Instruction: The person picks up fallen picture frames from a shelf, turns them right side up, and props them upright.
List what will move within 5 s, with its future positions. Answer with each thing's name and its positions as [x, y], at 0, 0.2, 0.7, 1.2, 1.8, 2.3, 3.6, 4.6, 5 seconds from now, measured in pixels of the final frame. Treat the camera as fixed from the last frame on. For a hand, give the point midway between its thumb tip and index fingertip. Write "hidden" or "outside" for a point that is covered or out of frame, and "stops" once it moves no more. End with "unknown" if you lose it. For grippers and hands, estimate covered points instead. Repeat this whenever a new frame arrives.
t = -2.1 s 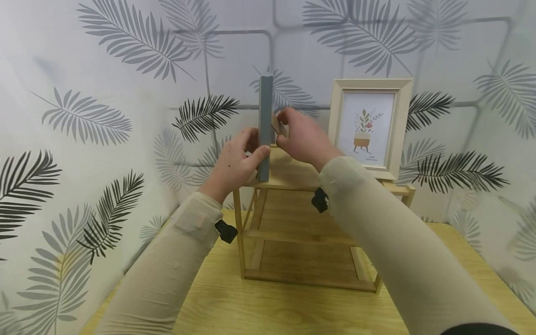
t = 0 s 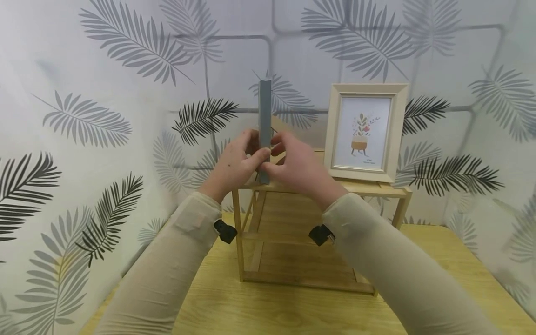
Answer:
grey picture frame: [265, 131] [267, 131] [269, 131] [268, 131] [266, 131] [269, 130] [273, 125] stops
left hand: [271, 147] [272, 146] [268, 138] [263, 138] [267, 137] [264, 136] [251, 140] [250, 144] [250, 146]
right hand: [267, 156] [267, 157] [270, 156] [270, 157] [271, 157] [273, 155] [293, 153] [304, 143] [306, 141]

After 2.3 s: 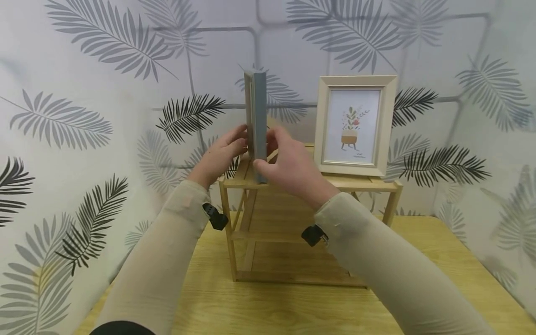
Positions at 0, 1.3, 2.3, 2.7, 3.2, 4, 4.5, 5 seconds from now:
grey picture frame: [256, 127] [261, 122] [264, 122] [265, 122] [267, 121] [272, 121] stops
left hand: [251, 133] [238, 137] [238, 142] [237, 143] [239, 144] [243, 145] stops
right hand: [261, 153] [282, 150] [293, 139] [295, 137] [298, 135] [301, 134] [302, 137] [302, 140]

